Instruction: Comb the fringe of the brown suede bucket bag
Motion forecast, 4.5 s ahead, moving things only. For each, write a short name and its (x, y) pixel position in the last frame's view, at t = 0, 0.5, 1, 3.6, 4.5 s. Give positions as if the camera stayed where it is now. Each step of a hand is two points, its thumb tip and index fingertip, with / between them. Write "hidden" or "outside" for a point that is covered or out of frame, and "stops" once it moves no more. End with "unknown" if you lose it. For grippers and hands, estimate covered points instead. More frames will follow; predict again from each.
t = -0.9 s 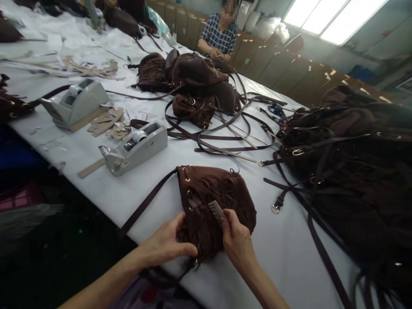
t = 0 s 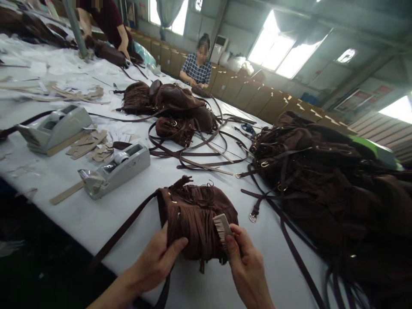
brown suede fringed bucket bag: (197, 221) (191, 231) (189, 228) (195, 194) (195, 207)
small pale comb: (222, 228) (207, 237) (168, 239) (202, 226) (181, 249)
left hand: (183, 235)/(190, 220) (163, 237)/(171, 232) (160, 209)/(181, 224) (185, 179)/(189, 181) (184, 187)/(185, 189)
right hand: (227, 235)/(222, 230) (218, 239)/(210, 238) (184, 237)/(175, 241) (210, 230)/(202, 232) (192, 255)/(188, 253)

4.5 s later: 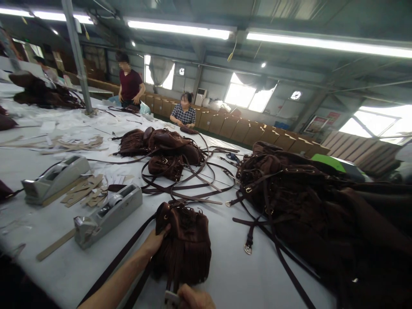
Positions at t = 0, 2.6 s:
small pale comb: (172, 299) (217, 296)
left hand: (173, 222)/(174, 225) (202, 289)/(206, 291)
right hand: (184, 305)/(180, 303) (230, 285)/(221, 290)

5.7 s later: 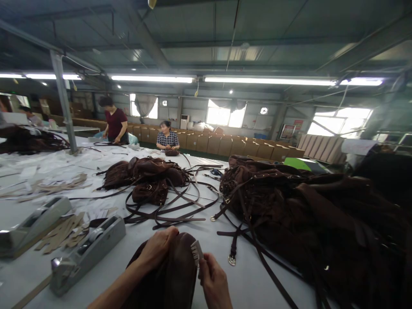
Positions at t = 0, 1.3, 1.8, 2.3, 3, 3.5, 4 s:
brown suede fringed bucket bag: (164, 273) (204, 281) (191, 245) (212, 257) (233, 270) (230, 281) (226, 288)
small pale comb: (197, 253) hidden hidden (253, 242) (237, 283) (267, 295) (302, 308)
left hand: (179, 231)/(177, 243) (224, 243)/(209, 244) (206, 214)/(197, 219) (232, 212)/(220, 222) (236, 213)/(240, 233) (229, 232)/(223, 246) (233, 257)/(223, 259)

